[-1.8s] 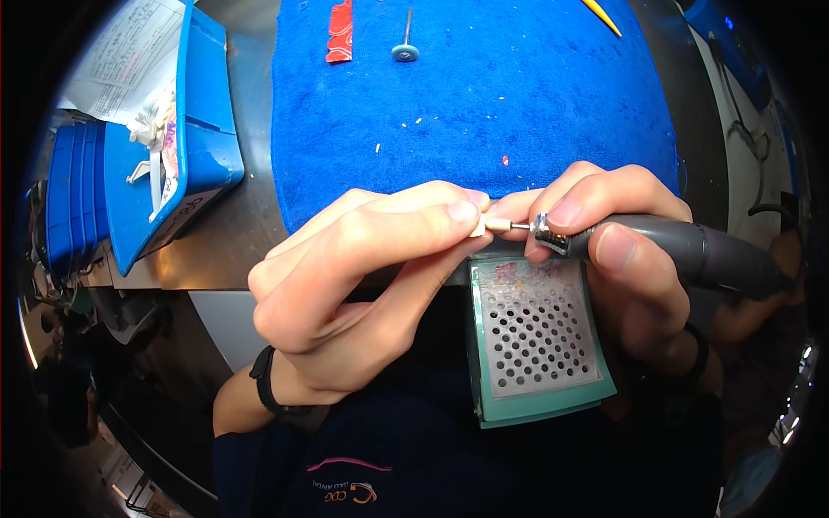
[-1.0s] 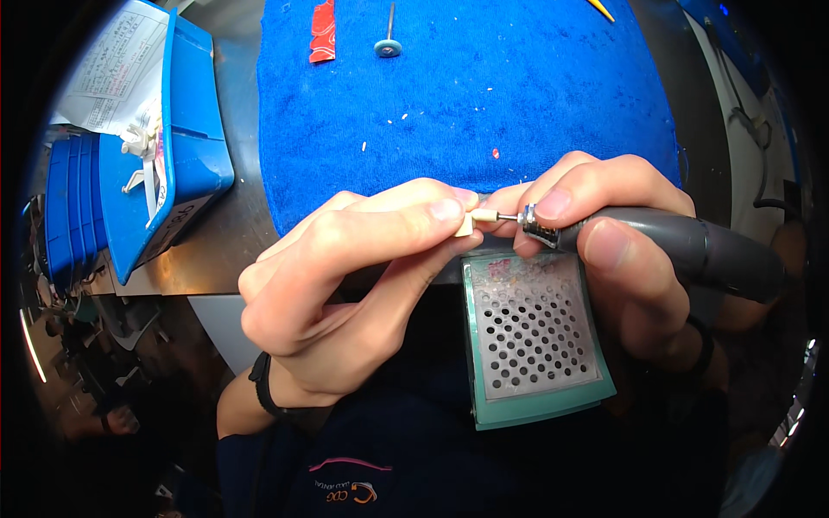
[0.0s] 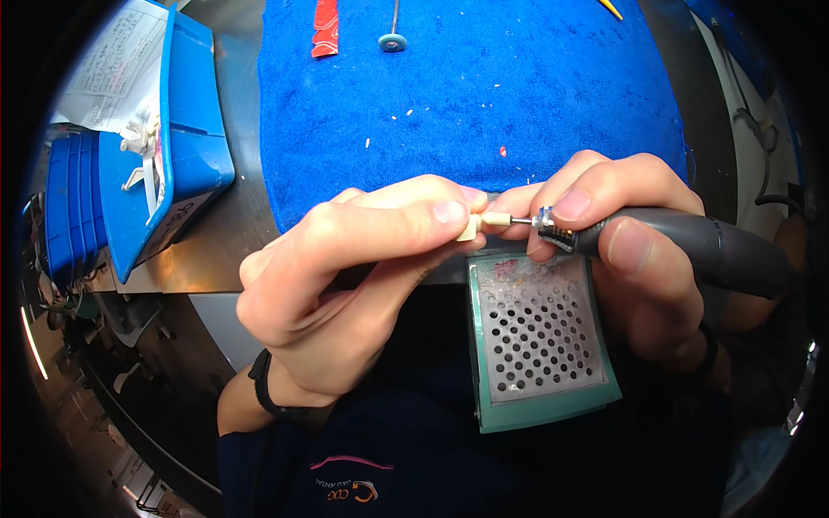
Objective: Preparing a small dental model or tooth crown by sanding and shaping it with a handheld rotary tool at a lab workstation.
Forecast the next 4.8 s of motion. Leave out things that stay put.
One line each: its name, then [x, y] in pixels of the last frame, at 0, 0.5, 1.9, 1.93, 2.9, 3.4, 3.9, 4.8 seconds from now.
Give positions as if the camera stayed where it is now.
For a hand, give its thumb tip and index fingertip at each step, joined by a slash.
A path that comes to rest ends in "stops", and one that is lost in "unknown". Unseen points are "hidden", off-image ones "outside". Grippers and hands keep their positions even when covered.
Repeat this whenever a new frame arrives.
small cream dental die with crown: [469, 228] [471, 231] [465, 218] [464, 217] [460, 216] [458, 216] [464, 216] [471, 210]
left hand: [450, 240]/[440, 216] [436, 238]/[442, 220] [445, 234]/[439, 185] [446, 235]/[438, 188] unknown
right hand: [653, 246]/[584, 212] [602, 246]/[544, 222] [626, 227]/[553, 205] [619, 226]/[550, 207] [606, 242]/[543, 214] [620, 235]/[544, 209] [630, 231]/[554, 206] [632, 237]/[557, 206]

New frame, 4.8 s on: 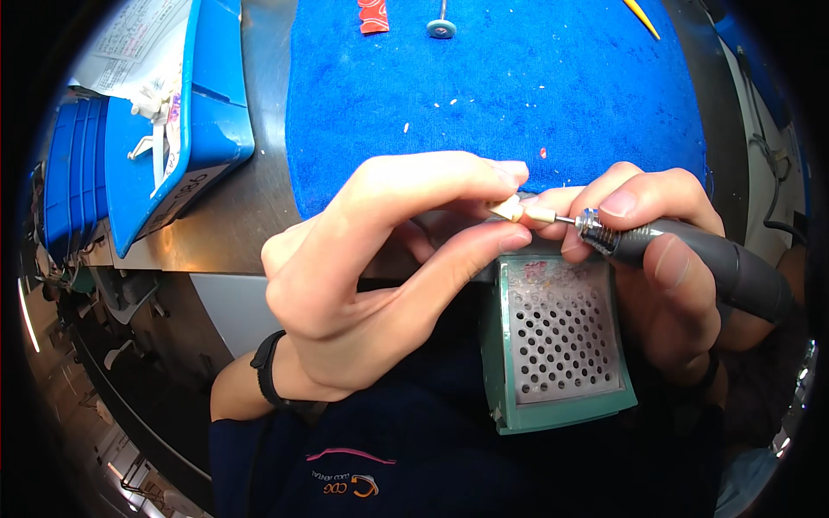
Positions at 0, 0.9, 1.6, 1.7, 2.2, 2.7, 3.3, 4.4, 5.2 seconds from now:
small cream dental die with crown: [508, 208] [506, 230] [504, 224] [503, 225] [505, 223] [504, 223] [502, 226] [505, 216] [504, 218]
dark gray rotary handpiece: [684, 253] [679, 256] [677, 263] [677, 260] [678, 270] [675, 274] [673, 277] [665, 260] [664, 260]
left hand: [482, 234]/[474, 174] [487, 253]/[471, 216] [491, 251]/[465, 204] [491, 251]/[464, 204] [483, 249]/[457, 204] [484, 245]/[460, 204] [486, 242]/[462, 204] [489, 237]/[456, 197] [484, 238]/[456, 198]
right hand: [666, 251]/[596, 214] [662, 266]/[594, 221] [671, 278]/[593, 224] [672, 287]/[593, 228] [665, 284]/[586, 226] [661, 296]/[592, 232] [668, 312]/[593, 241] [658, 286]/[622, 185] [668, 282]/[619, 181]

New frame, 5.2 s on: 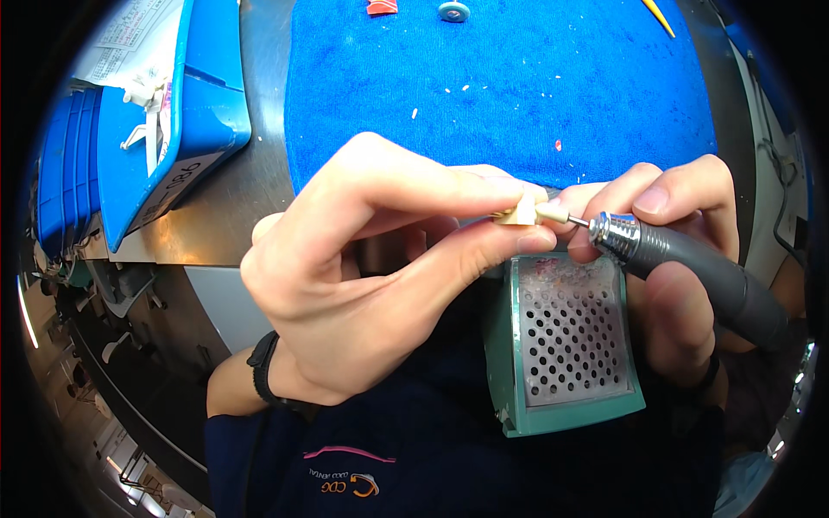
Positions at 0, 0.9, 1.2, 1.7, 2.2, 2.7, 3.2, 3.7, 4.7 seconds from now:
small cream dental die with crown: [521, 212] [526, 229] [524, 232] [524, 207] [522, 208] [530, 203] [526, 213] [518, 226] [552, 293]
dark gray rotary handpiece: [685, 264] [685, 263] [685, 265] [691, 259] [694, 257] [694, 257] [696, 259] [695, 263] [678, 248]
left hand: [498, 233]/[473, 190] [502, 239]/[480, 203] [498, 239]/[477, 204] [490, 233]/[471, 172] [491, 230]/[496, 158] [495, 235]/[499, 159] [488, 239]/[477, 165] [501, 259]/[485, 200] [523, 315]/[503, 247]
right hand: [690, 287]/[641, 180] [681, 284]/[625, 208] [680, 289]/[623, 211] [702, 278]/[632, 201] [694, 272]/[635, 195] [702, 269]/[627, 196] [707, 275]/[635, 210] [697, 280]/[628, 212] [579, 322]/[630, 170]

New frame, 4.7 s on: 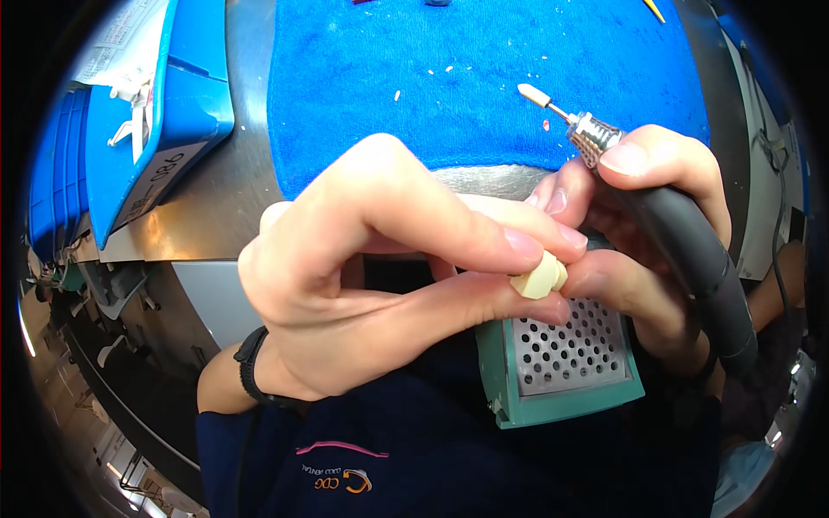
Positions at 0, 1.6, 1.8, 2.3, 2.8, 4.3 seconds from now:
small cream dental die with crown: [540, 276] [509, 216] [505, 219] [511, 224] [512, 214] [517, 216]
dark gray rotary handpiece: [672, 227] [704, 211] [721, 252] [703, 239] [697, 237] [688, 235]
left hand: [511, 301]/[485, 226] [492, 248]/[487, 166] [484, 243]/[450, 181] [501, 260]/[471, 193] [490, 244]/[471, 175] [484, 231]/[483, 179]
right hand: [571, 307]/[618, 146] [801, 290]/[670, 94] [777, 267]/[676, 215] [701, 243]/[612, 203] [698, 249]/[605, 201] [663, 253]/[593, 192]

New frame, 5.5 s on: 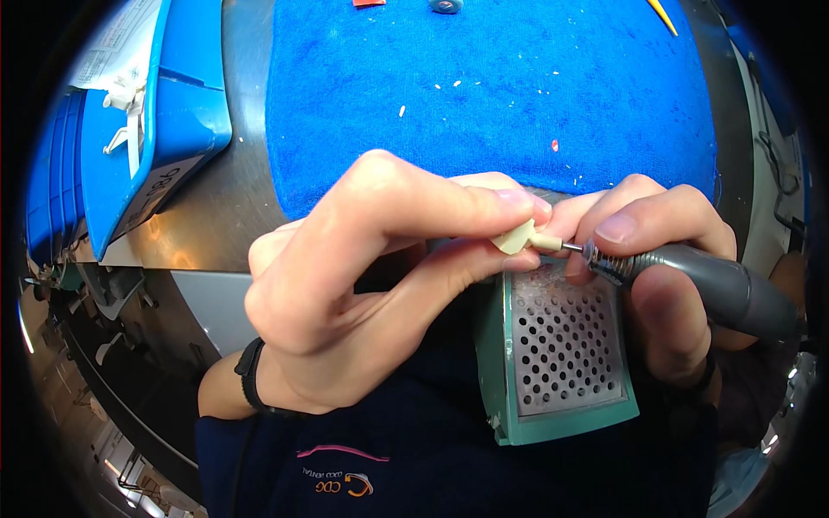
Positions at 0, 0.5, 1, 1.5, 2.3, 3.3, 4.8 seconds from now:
small cream dental die with crown: [514, 238] [504, 218] [515, 231] [519, 240] stops
left hand: [482, 243]/[481, 199] [481, 239]/[465, 162] [476, 242]/[485, 189] [481, 243]/[488, 206] [478, 243]/[490, 209] [480, 241]/[485, 206] [470, 238]/[481, 206]
right hand: [665, 292]/[597, 230] [686, 279]/[600, 221] [667, 280]/[604, 219] [649, 289]/[598, 225] [657, 290]/[602, 235] [671, 287]/[602, 228] [657, 285]/[598, 228]

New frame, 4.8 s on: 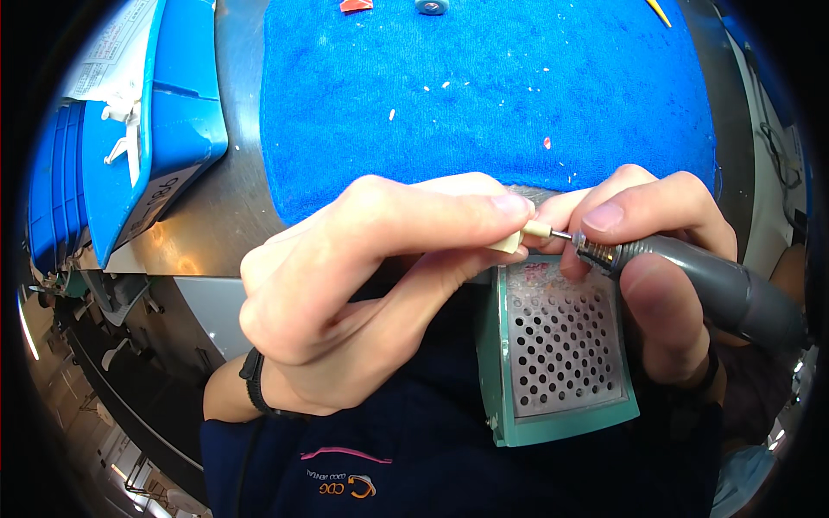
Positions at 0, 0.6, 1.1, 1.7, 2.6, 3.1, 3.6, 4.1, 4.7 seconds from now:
small cream dental die with crown: [509, 241] [514, 234] [513, 246] [511, 247] [508, 219] [509, 226] stops
left hand: [465, 240]/[473, 208] [472, 237]/[476, 198] [477, 241]/[481, 212] [474, 242]/[476, 217] [472, 238]/[467, 186] [471, 257]/[450, 200] stops
right hand: [653, 286]/[593, 228] [681, 279]/[603, 214] [661, 289]/[595, 212] [662, 290]/[592, 218] [678, 278]/[599, 198] [677, 290]/[597, 207] [671, 289]/[593, 206] [680, 287]/[595, 207] [674, 281]/[595, 209]

